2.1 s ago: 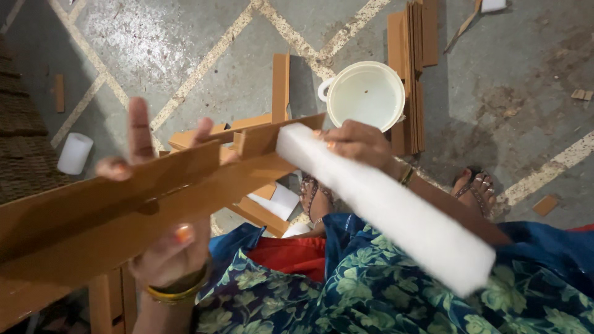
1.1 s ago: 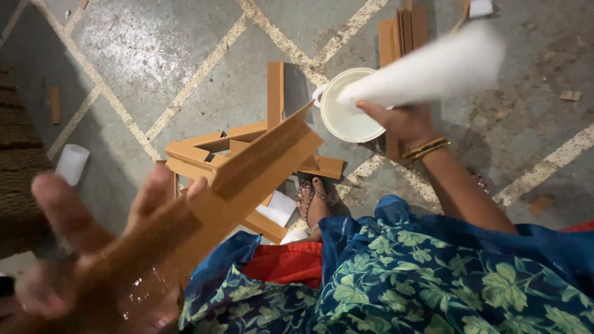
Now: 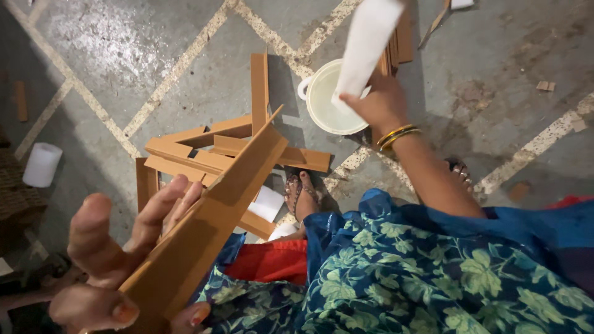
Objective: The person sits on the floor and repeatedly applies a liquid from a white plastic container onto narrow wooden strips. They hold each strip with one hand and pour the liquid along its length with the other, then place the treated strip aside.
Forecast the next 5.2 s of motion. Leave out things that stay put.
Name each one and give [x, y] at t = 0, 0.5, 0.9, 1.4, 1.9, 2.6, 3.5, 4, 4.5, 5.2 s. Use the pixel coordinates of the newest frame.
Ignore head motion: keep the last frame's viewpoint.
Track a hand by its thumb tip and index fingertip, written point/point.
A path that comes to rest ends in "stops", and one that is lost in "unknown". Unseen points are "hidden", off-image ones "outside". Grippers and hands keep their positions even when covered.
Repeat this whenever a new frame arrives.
long white foam block: [367, 46] [361, 70] [350, 67] [356, 71] [353, 82] [397, 53] [442, 106] [434, 114] [392, 153] [359, 186]
notched brown angle strip: [206, 227] [175, 242] [190, 246] [233, 228] [212, 243] [160, 232] [197, 175] [203, 189] [198, 189] [203, 193]
left hand: [188, 298]/[130, 302] [182, 290]/[122, 278] [239, 268]/[190, 244] [267, 272]/[219, 275] [255, 269]/[210, 242] [137, 264]/[66, 235] [196, 196]/[163, 172] [216, 202]/[195, 166] [211, 204]/[182, 181] [219, 212]/[193, 188]
right hand: [341, 98]/[358, 76] [332, 113]/[334, 101] [304, 131]/[304, 113] [306, 118]/[308, 106] [295, 151]/[292, 136] [339, 104]/[344, 86] [365, 128]/[374, 107] [366, 132]/[373, 108] [340, 140]/[341, 137] [329, 166]/[326, 152]

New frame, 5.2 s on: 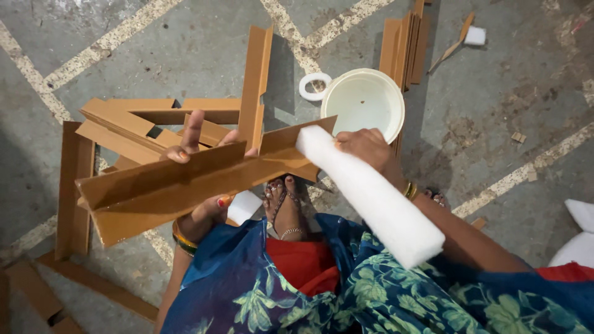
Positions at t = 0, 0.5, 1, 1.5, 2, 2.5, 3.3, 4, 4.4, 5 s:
long white foam block: [369, 195] [393, 164] [377, 182] [361, 201] [373, 165] [376, 157] [381, 164] [463, 98] [417, 91] [418, 79]
notched brown angle strip: [206, 176] [208, 175] [213, 175] [213, 177] [212, 168] [214, 166] [221, 154] [214, 176] [213, 191] [220, 209]
left hand: [224, 203]/[192, 168] [225, 198]/[189, 160] [230, 203]/[205, 157] [227, 202]/[196, 167] [223, 191]/[187, 158] [211, 194]/[156, 129] [102, 164]/[46, 149] [101, 216]/[27, 175] [128, 232]/[43, 187] [102, 272]/[103, 149]
right hand: [339, 166]/[341, 151] [351, 151]/[349, 141] [310, 169]/[305, 153] [323, 171]/[321, 150] [351, 150]/[346, 136] [354, 142]/[355, 129] [363, 142]/[363, 127] [391, 137]/[394, 117] [351, 148]/[355, 131] [359, 145]/[359, 126]

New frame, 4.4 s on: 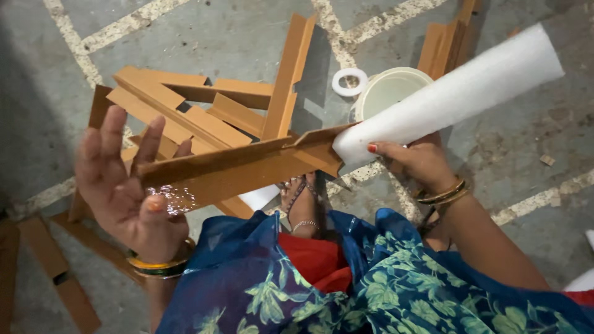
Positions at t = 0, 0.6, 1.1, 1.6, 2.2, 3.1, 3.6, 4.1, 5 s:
long white foam block: [450, 97] [453, 86] [441, 98] [431, 85] [427, 93] [438, 97] [463, 102] [479, 121] [512, 173]
notched brown angle strip: [246, 170] [262, 182] [288, 199] [301, 201] [312, 214] [298, 204] [309, 215] [315, 235] [321, 233]
left hand: [166, 197]/[92, 145] [154, 222]/[159, 111] [183, 172]/[197, 122] [186, 171]/[210, 125] [232, 172]/[243, 121] [196, 166]/[233, 119] [236, 174]/[266, 123] [231, 185]/[307, 125] [238, 196]/[331, 116]
right hand: [376, 148]/[381, 133] [385, 146]/[387, 127] [385, 146]/[390, 107] [377, 144]/[388, 95] [368, 159]/[372, 108] [367, 165]/[370, 125] [364, 173]/[365, 142] [374, 193]/[369, 160] [408, 238]/[398, 182]

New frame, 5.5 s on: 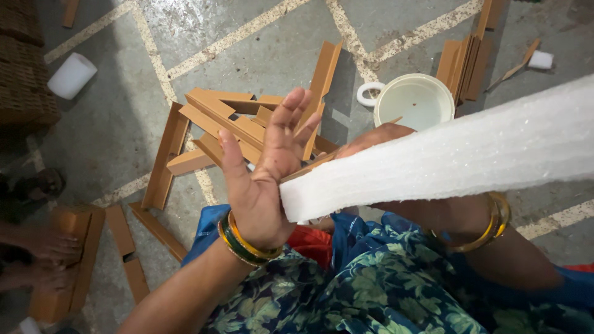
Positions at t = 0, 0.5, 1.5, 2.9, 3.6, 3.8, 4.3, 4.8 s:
long white foam block: [441, 156] [468, 120] [437, 176] [404, 180] [408, 198] [403, 214] [382, 245] [514, 99]
notched brown angle strip: [306, 170] [304, 181] [311, 147] [301, 148] [309, 147] [303, 149] [302, 134] [287, 143]
left hand: [218, 139]/[302, 96] [286, 139]/[283, 101] [208, 98]/[243, 88] [222, 96]/[254, 90] [225, 100]/[258, 92] [231, 98]/[268, 89] [235, 105]/[280, 85] [203, 118]/[216, 111]
right hand: [384, 181]/[346, 158] [361, 180]/[365, 145] [384, 161]/[398, 131] [360, 143]/[374, 125] [361, 159]/[383, 137] [348, 173]/[368, 153] [337, 185]/[356, 167] [470, 112]/[506, 97]

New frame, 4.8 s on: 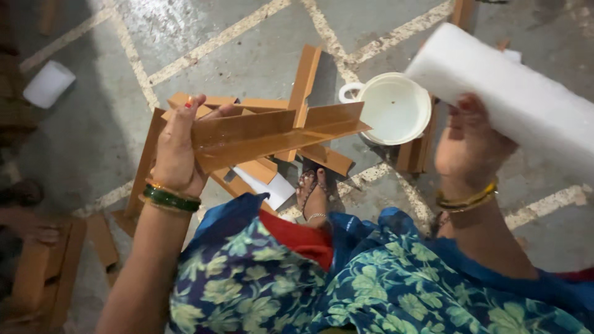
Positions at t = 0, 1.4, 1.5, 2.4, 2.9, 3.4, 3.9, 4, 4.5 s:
long white foam block: [506, 93] hidden hidden [390, 94] [467, 96] [514, 119] [528, 122] [531, 124] [539, 126]
notched brown angle strip: [277, 133] outside outside [116, 315] [116, 315] hidden hidden hidden hidden
notched brown angle strip: [303, 96] [303, 96] [303, 96] [303, 96] [303, 96] [303, 96] [319, 98] stops
left hand: [187, 105]/[202, 98] outside outside [118, 297]/[109, 316] [248, 137]/[236, 118] [295, 114]/[277, 96] [304, 100]/[296, 94] [311, 98]/[299, 90] [317, 100]/[309, 88]
right hand: [462, 105]/[498, 91] [372, 110]/[382, 92] [365, 114]/[374, 96] [364, 113]/[377, 91] [440, 107]/[474, 89] [469, 121]/[503, 107] [479, 124]/[512, 113] [484, 125]/[514, 114] [485, 126]/[515, 113]

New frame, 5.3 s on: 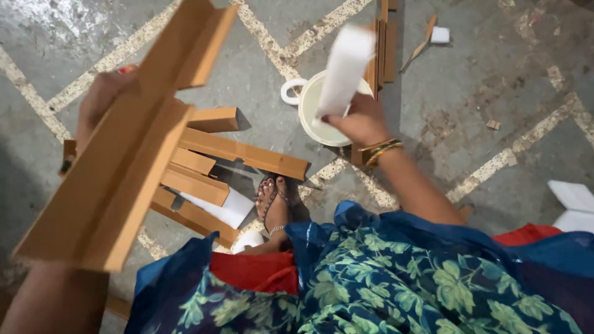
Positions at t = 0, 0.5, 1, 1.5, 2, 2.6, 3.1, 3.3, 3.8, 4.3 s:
long white foam block: [345, 74] [388, 63] [409, 73] [409, 102] [387, 143] [436, 113] [514, 90] [472, 37] [387, 50] [347, 72]
notched brown angle strip: [135, 139] [195, 179] [206, 189] [240, 191] [239, 185] [271, 176] [275, 170] [277, 175] [262, 195] [242, 207]
left hand: [143, 84]/[139, 75] [224, 166]/[206, 151] [239, 184]/[235, 163] [252, 157]/[267, 138] [246, 158]/[260, 134] [254, 174]/[277, 145] [248, 168]/[265, 142] [255, 173]/[273, 139] [265, 178]/[281, 150] [260, 171]/[273, 143]
right hand: [321, 118]/[332, 98] [341, 105]/[349, 96] [382, 87]/[376, 84] [341, 109]/[356, 92] [315, 143]/[328, 123] [362, 91]/[375, 79] [427, 56]/[450, 49] [371, 98]/[388, 67] [328, 111]/[336, 95] [293, 149]/[296, 128]

